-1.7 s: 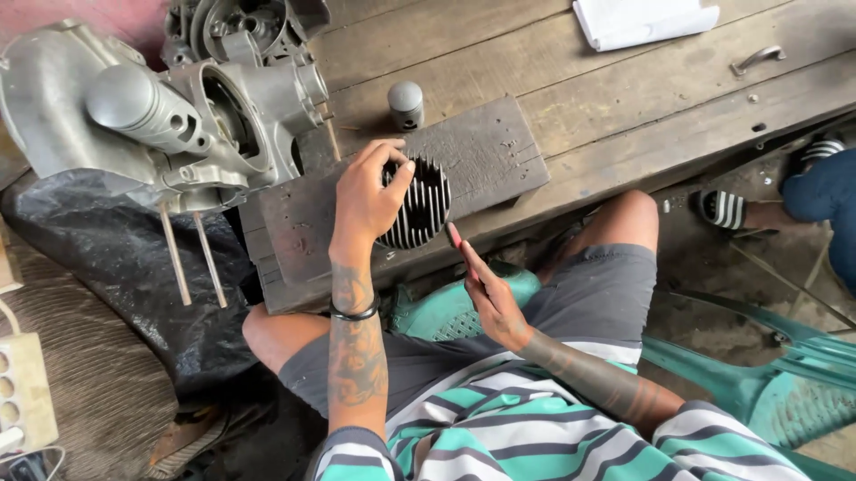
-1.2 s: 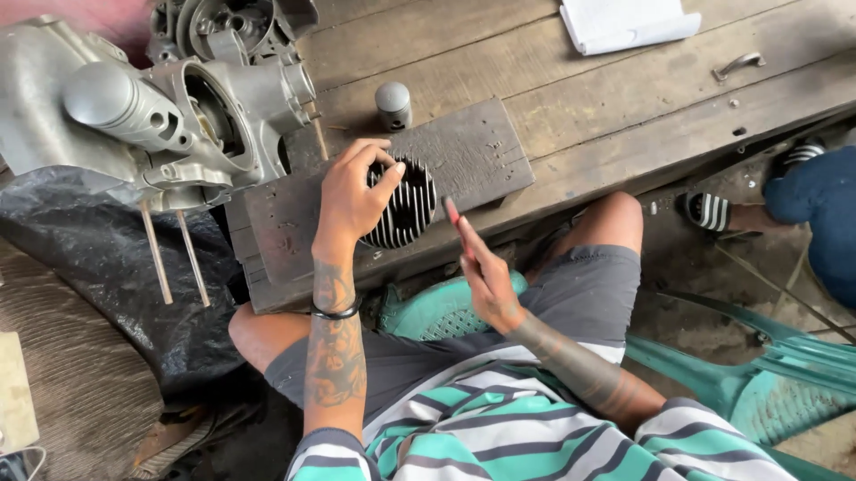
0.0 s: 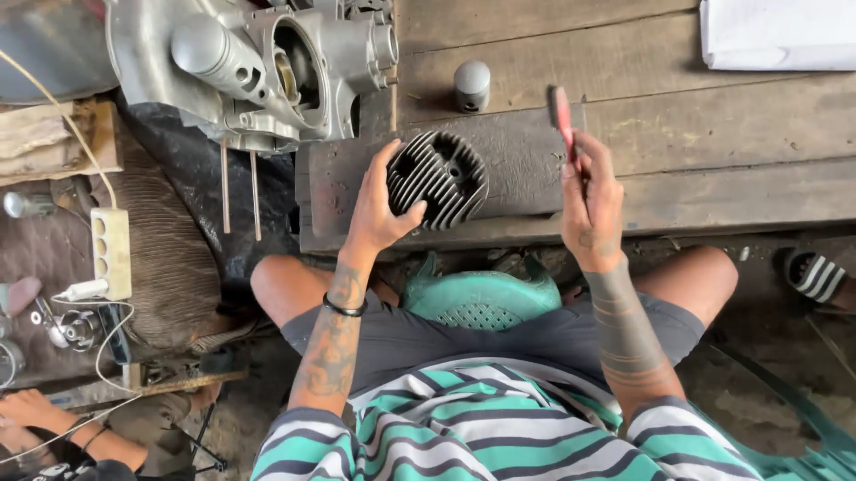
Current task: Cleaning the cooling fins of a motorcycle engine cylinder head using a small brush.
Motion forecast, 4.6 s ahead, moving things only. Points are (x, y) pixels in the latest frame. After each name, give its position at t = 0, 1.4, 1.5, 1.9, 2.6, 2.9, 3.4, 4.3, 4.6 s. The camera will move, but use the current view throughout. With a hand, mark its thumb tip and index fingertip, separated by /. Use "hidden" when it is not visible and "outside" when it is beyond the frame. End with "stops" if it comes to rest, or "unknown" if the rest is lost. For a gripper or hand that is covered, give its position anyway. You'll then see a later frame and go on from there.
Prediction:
small red-handled brush: (567, 131) (566, 127) (569, 125) (568, 126) (561, 131) (560, 143) (563, 152) (511, 257) (507, 267)
left hand: (426, 204)/(397, 143) (408, 190)/(383, 136) (390, 181)/(376, 137) (394, 170)/(383, 146) (400, 178)/(397, 152) (404, 172)/(400, 151) (437, 206)/(398, 148) (426, 188)/(432, 138) (446, 160)/(441, 118)
right hand: (574, 167)/(572, 137) (571, 156)/(557, 149) (571, 156)/(557, 149) (575, 156)/(558, 151) (569, 156)/(554, 149) (571, 165)/(554, 157) (572, 175)/(552, 168) (516, 261)/(522, 280) (515, 280)/(513, 266)

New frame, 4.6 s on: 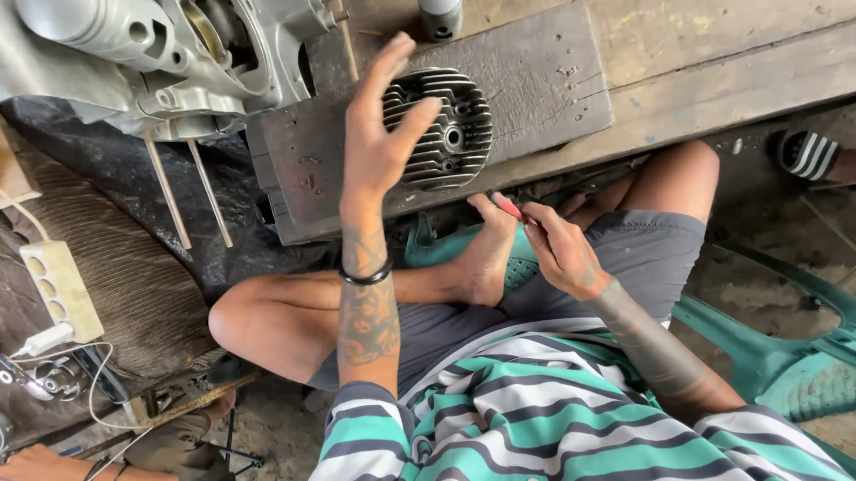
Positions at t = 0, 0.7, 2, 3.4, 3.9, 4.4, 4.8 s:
small red-handled brush: (518, 214) (505, 203) (491, 197) (444, 188) (466, 178) (487, 200) (525, 196)
left hand: (432, 100)/(413, 43) (438, 104)/(428, 73) stops
right hand: (529, 227)/(524, 212) (526, 218)/(504, 194) (525, 213)/(495, 193) (465, 199)/(442, 189) (475, 203)/(435, 182) (514, 220)/(490, 196) (546, 218)/(520, 192)

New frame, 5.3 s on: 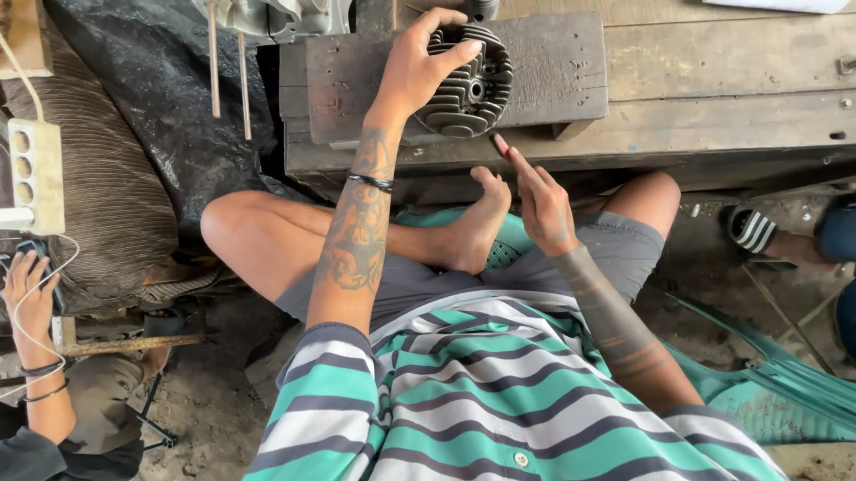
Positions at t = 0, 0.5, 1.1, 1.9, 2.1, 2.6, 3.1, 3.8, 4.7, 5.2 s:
small red-handled brush: (510, 155) (507, 145) (507, 155) (490, 159) (489, 152) (490, 153) (490, 154) (489, 153) (491, 158) (496, 159)
right hand: (524, 180)/(516, 147) (518, 175)/(515, 143) (514, 178)/(512, 150) (500, 180)/(496, 151) (501, 178)/(499, 150) (499, 175)/(498, 146) (500, 176)/(498, 148) (499, 176)/(497, 148) (504, 179)/(502, 152) (509, 181)/(503, 157)

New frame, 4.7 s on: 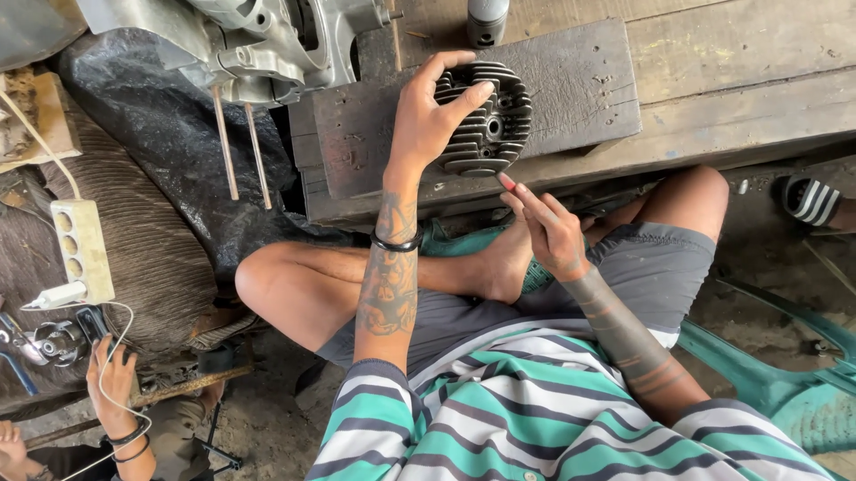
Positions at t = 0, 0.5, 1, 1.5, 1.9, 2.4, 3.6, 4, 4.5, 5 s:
small red-handled brush: (515, 191) (521, 190) (522, 190) (515, 187) (513, 188) (515, 184) (515, 187) (513, 186) (519, 189) (535, 187)
right hand: (532, 211)/(527, 186) (537, 211)/(528, 188) (535, 210)/(530, 186) (528, 207)/(520, 180) (525, 209)/(519, 179) (526, 209)/(522, 179) (529, 204)/(522, 178) (527, 204)/(521, 178) (535, 204)/(528, 178) (543, 195)/(527, 194)

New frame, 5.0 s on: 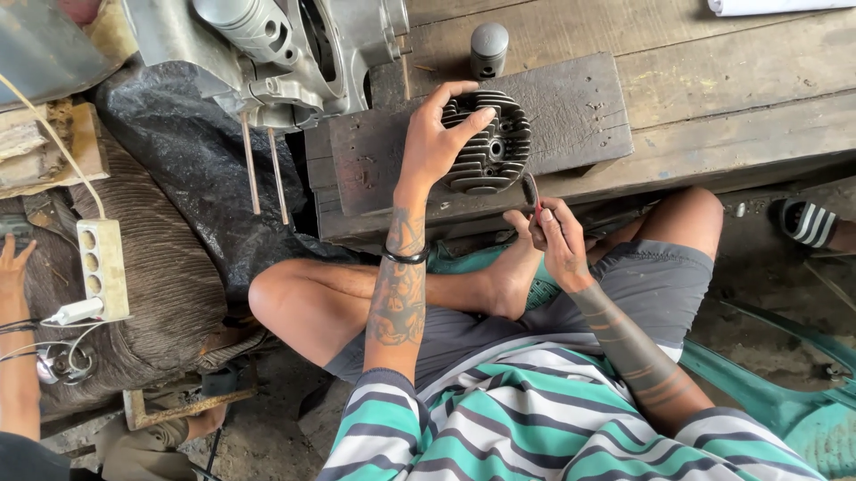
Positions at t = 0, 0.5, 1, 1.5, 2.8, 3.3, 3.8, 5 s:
small red-handled brush: (536, 204) (566, 188) (542, 199) (553, 196) (537, 198) (540, 198) (540, 193) (566, 187)
right hand: (545, 211)/(530, 211) (569, 203)/(567, 187) (548, 211)/(544, 199) (556, 204)/(550, 192) (541, 206)/(536, 188) (546, 204)/(541, 187) (547, 201)/(543, 184) (570, 194)/(566, 181)

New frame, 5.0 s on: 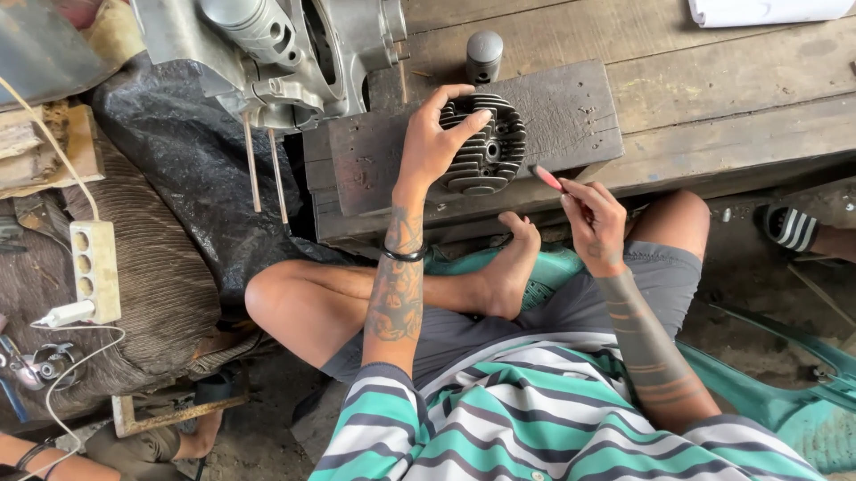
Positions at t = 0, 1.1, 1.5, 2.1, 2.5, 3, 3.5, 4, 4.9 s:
small red-handled brush: (559, 186) (559, 176) (520, 148) (554, 140) (537, 117) (541, 100) (572, 75) (544, 115) (541, 116)
left hand: (485, 112)/(477, 92) (491, 114)/(473, 88) (490, 115)/(473, 89) (478, 97)/(480, 90) stops
right hand: (563, 192)/(559, 180) (568, 182)/(562, 171) (534, 155)/(527, 145) (561, 140)/(563, 135) (541, 108)/(551, 102) (519, 97)/(540, 90) (551, 84)/(568, 75) (541, 106)/(559, 99) (539, 107)/(553, 100)

